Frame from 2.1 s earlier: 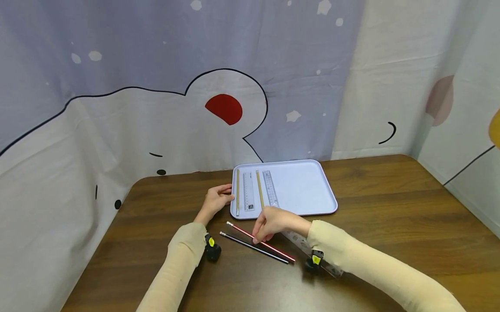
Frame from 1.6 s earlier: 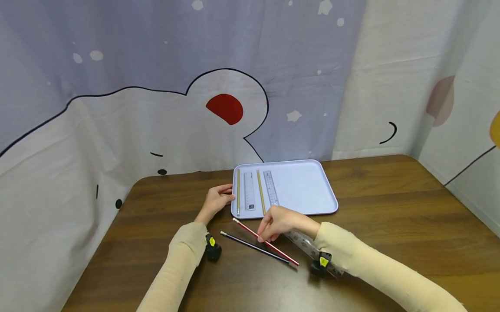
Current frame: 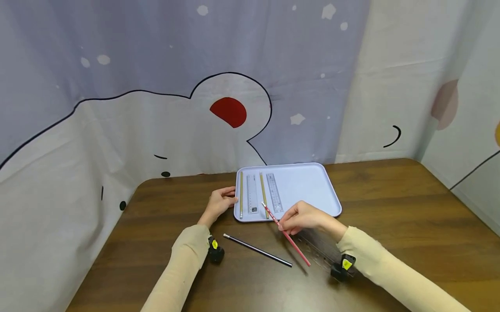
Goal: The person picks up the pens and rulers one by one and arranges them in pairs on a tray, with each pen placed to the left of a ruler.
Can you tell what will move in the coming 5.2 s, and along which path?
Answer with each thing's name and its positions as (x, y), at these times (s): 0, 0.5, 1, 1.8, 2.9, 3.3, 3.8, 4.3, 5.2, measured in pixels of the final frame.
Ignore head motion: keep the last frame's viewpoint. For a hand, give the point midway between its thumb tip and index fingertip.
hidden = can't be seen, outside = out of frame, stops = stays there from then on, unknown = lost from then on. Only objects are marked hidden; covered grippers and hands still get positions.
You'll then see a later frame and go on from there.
red pencil: (286, 234) (290, 231) (293, 226) (293, 215) (288, 204) (287, 201) (285, 198) stops
right hand: (276, 226) (281, 222) (284, 216) (285, 208) (283, 197) (280, 194) (279, 191) stops

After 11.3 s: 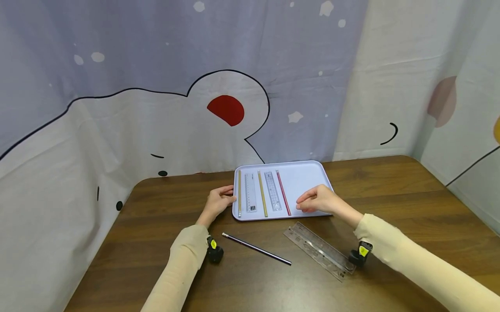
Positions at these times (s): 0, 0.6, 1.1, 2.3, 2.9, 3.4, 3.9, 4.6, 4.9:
right hand: (294, 205) (300, 209) (305, 212) (311, 230) (313, 232) stops

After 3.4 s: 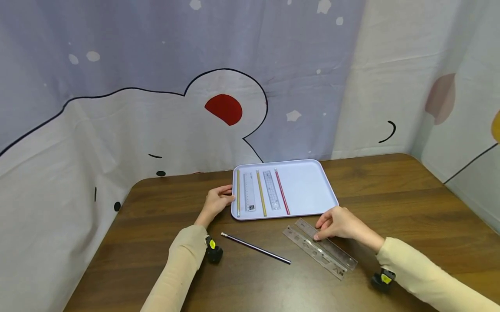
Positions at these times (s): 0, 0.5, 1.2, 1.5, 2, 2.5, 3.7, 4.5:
clear plastic ruler: (327, 243) (327, 243) (327, 243) (327, 243) (328, 243) (330, 241) (327, 238) (321, 227)
right hand: (313, 232) (312, 234) (312, 234) (312, 234) (313, 234) (315, 230) (314, 225) (308, 214)

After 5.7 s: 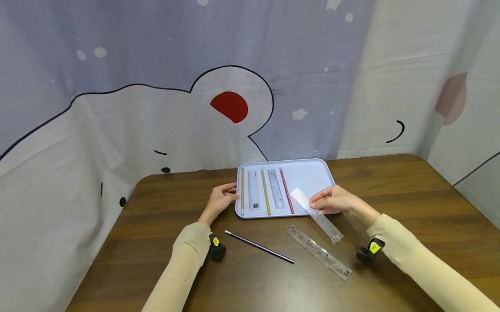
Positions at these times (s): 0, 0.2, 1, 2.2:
clear plastic ruler: (316, 215) (314, 212) (308, 203) hidden
right hand: (307, 203) (305, 200) (300, 192) unknown

